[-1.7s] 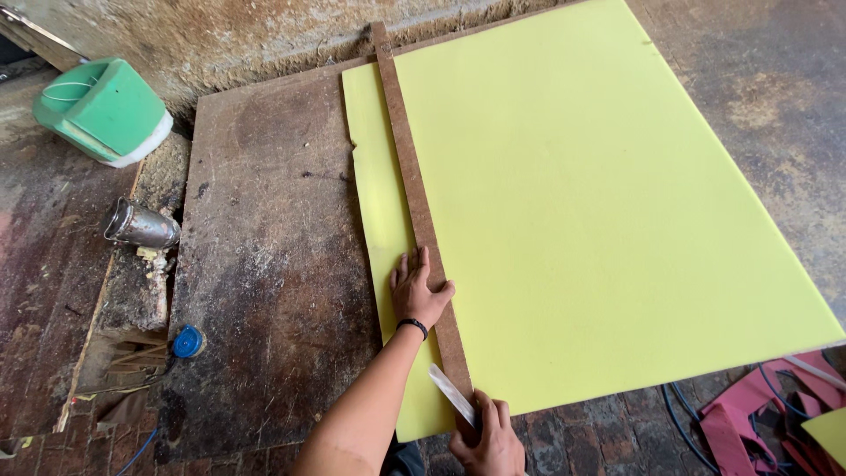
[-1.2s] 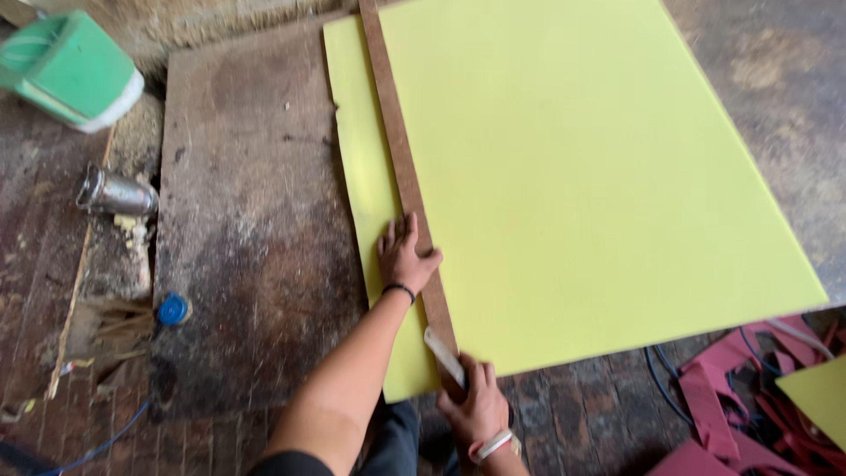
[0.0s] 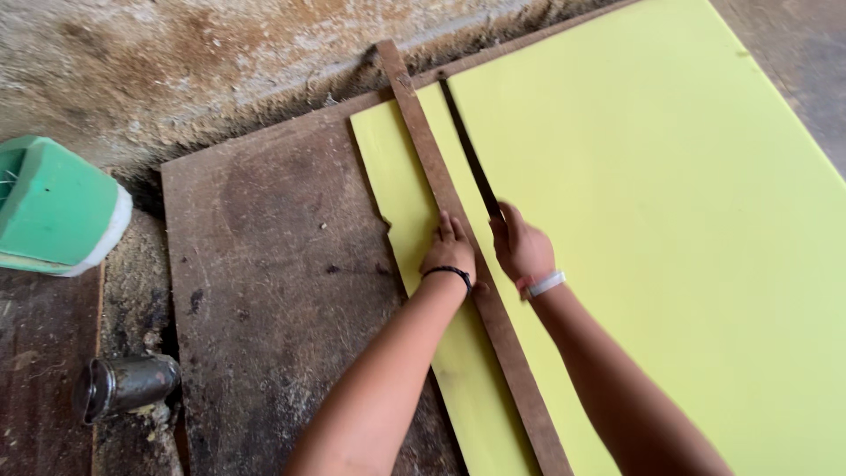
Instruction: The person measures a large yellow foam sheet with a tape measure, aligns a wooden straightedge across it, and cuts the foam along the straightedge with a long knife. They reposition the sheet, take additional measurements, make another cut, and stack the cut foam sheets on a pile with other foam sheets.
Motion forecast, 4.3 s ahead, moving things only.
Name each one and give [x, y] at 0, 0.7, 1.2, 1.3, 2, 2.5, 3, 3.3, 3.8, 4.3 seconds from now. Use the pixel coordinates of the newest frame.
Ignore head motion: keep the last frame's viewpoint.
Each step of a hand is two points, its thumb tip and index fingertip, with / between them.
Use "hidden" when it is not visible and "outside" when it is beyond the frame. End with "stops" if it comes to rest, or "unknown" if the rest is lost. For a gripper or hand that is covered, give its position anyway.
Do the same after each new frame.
long wooden straightedge: [476, 271] [467, 257] [481, 298] [484, 300] [511, 368] [531, 411] [530, 413] [572, 395] [832, 323] outside
long metal knife blade: [473, 159] [444, 152] [479, 258] [512, 335] [559, 465] outside outside outside outside outside
yellow foam offcut strip: [443, 317] [443, 317] [443, 317] [443, 317] [443, 317] [443, 317] [453, 343] [466, 351] [476, 330] [583, 322]
left hand: [484, 292]/[451, 213] [490, 298]/[451, 218] [474, 286]/[447, 212] [477, 288]/[444, 213] [531, 445]/[510, 376] [548, 475]/[516, 407] [502, 463]/[453, 429] [493, 444]/[492, 438] [472, 394]/[448, 369] [600, 414]/[582, 372]
right hand: [494, 224]/[499, 205] [456, 181]/[450, 155] [500, 305]/[489, 274] [530, 383]/[519, 347] outside/[564, 468] outside outside outside outside outside

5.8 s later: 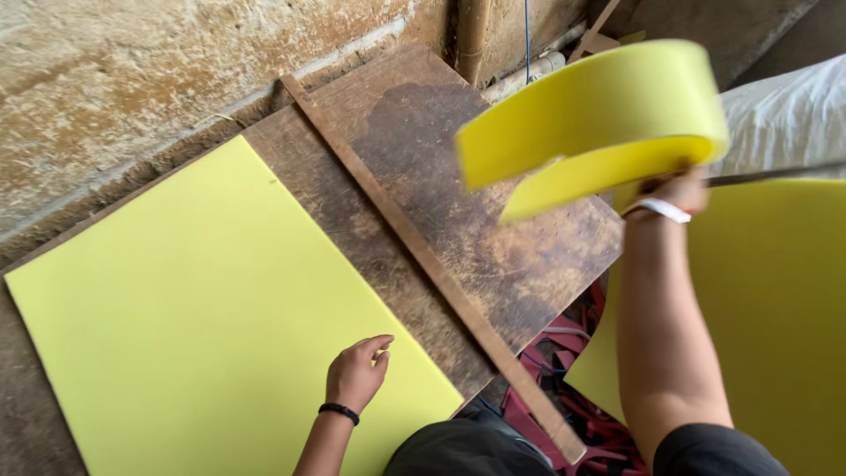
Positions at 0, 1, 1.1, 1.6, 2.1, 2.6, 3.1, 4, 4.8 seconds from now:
long metal knife blade: [767, 173] [380, 228] [381, 231] [381, 231] hidden hidden hidden hidden hidden
large yellow foam sheet: [218, 337] [231, 318] [229, 319] [196, 368] outside outside outside outside outside
yellow foam offcut strip: [628, 106] hidden hidden hidden hidden hidden hidden [602, 242] [602, 242]
left hand: [385, 354]/[389, 340] outside outside outside outside outside outside outside outside
right hand: [702, 157]/[683, 152] [392, 278]/[397, 249] [383, 301]/[390, 270] [327, 321]/[329, 325] [148, 461]/[123, 462] outside outside outside outside

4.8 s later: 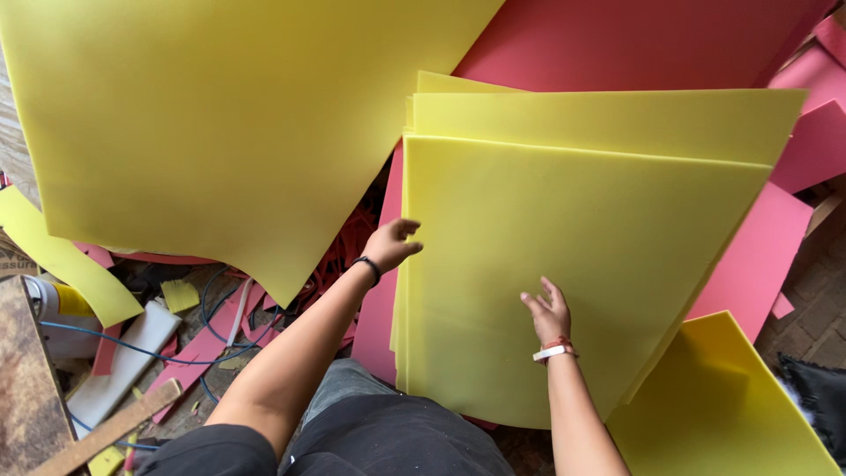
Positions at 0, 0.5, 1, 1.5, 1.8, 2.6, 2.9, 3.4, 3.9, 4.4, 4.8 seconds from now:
large yellow foam sheet: [555, 271] [556, 301] [572, 311] [584, 313] [582, 312] [589, 313] [591, 314] [595, 318] [582, 310] [542, 298] [532, 311]
second yellow foam sheet: [595, 126] [595, 126] [570, 168] [586, 185] [587, 181] [589, 170] [591, 163] [590, 157] [576, 139] [531, 111] [531, 111]
left hand: [421, 247]/[415, 223] [429, 248]/[441, 235] [443, 216]/[464, 205] [445, 201]/[454, 171] [437, 259]/[456, 255] [446, 203]/[457, 170] [440, 183]/[450, 177] [463, 174]/[467, 137] [458, 152]/[465, 124] [455, 211]/[474, 156] [461, 245]/[463, 231]
right hand: [523, 291]/[544, 275] [482, 220]/[500, 221] [497, 242]/[503, 232] [486, 238]/[501, 232] [472, 231]/[503, 231] [474, 230]/[511, 226] [476, 227]/[511, 226] [479, 229]/[513, 228] [463, 220]/[499, 219] [413, 239]/[460, 227] [433, 269]/[458, 269]

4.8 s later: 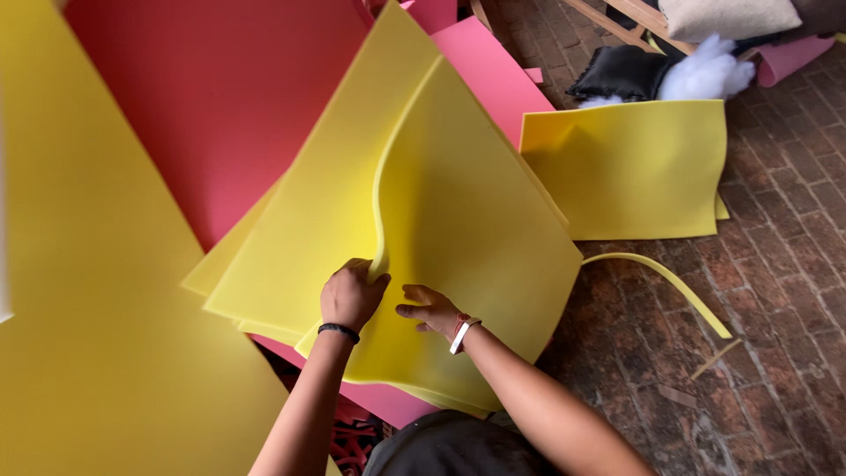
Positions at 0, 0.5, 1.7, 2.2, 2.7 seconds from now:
large yellow foam sheet: [463, 245] [548, 295] hidden outside outside
left hand: [387, 278]/[376, 270] [568, 311]/[566, 312] outside outside outside
right hand: [396, 310]/[403, 288] [532, 350]/[498, 358] outside outside outside

